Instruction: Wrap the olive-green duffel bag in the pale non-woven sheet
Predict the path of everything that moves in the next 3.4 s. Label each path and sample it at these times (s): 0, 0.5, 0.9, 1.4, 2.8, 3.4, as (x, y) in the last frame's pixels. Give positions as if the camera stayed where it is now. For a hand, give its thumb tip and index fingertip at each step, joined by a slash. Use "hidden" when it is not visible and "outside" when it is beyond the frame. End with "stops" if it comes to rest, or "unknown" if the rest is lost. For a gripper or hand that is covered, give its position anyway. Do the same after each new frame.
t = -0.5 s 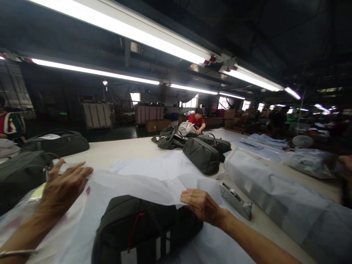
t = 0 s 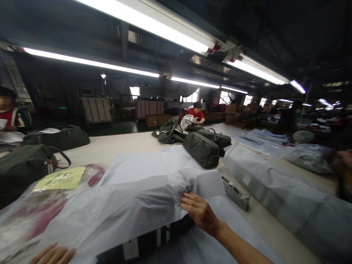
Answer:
pale non-woven sheet: (129, 213) (144, 204) (151, 206) (157, 205) (157, 234) (159, 259)
right hand: (189, 213)/(182, 208) (187, 209)/(181, 205) (185, 203)/(179, 194) (164, 204)/(162, 186) (255, 244)/(256, 247) outside

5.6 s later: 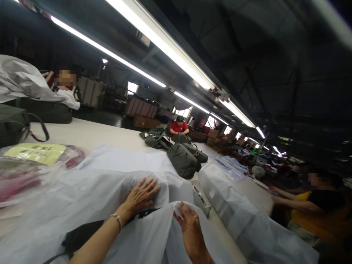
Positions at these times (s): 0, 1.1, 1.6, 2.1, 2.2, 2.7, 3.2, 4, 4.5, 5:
pale non-woven sheet: (129, 216) (110, 243) (112, 233) (110, 214) (109, 207) (107, 199) (120, 194) (136, 187) (138, 187) (138, 183)
right hand: (182, 204)/(179, 205) (161, 174)/(160, 174) (160, 174)/(160, 174) (161, 173)/(161, 174) (161, 173)/(162, 174) (161, 173)/(161, 174) (161, 171)/(160, 173) (182, 204)/(184, 203) (195, 184)/(193, 188) (189, 172)/(189, 177)

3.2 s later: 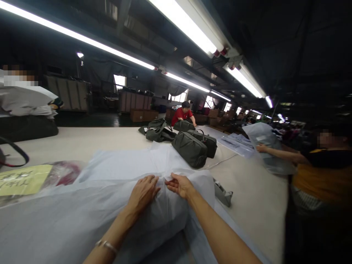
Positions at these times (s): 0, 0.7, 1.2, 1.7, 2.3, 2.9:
pale non-woven sheet: (127, 216) (145, 201) (147, 201) (147, 193) (135, 204) (128, 221)
left hand: (157, 188)/(160, 177) (162, 171)/(160, 174) (161, 172)/(158, 176) (161, 171)/(158, 177) (160, 172)/(158, 176) (102, 194)/(90, 202)
right hand: (172, 173)/(171, 176) (207, 211)/(207, 205) (215, 179)/(212, 183) (204, 165)/(205, 170) (161, 186)/(159, 172) (162, 184)/(160, 176)

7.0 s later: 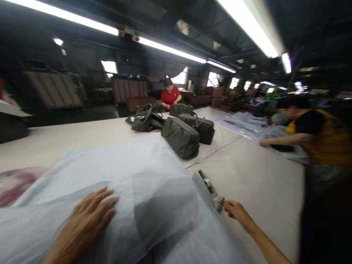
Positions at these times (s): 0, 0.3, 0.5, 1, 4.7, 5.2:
pale non-woven sheet: (121, 216) (80, 235) (81, 232) (74, 227) hidden hidden
piece of clear tape: (222, 203) (212, 182) (161, 177) (112, 195) hidden hidden
piece of clear tape: hidden hidden hidden hidden (120, 186) (124, 194)
right hand: (220, 203)/(225, 209) (213, 184)/(215, 187) (163, 178)/(166, 180) (117, 196)/(116, 192) (120, 184)/(122, 183) (120, 194)/(119, 187)

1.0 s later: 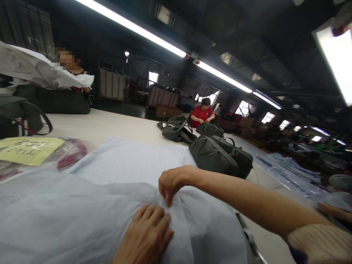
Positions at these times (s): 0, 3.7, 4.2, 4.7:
pale non-woven sheet: (132, 224) hidden hidden (137, 218)
piece of clear tape: hidden (174, 198) (166, 206) (165, 202)
right hand: (171, 208)/(170, 202) (180, 197)/(179, 196) (169, 206)/(162, 195) (168, 191)/(165, 179)

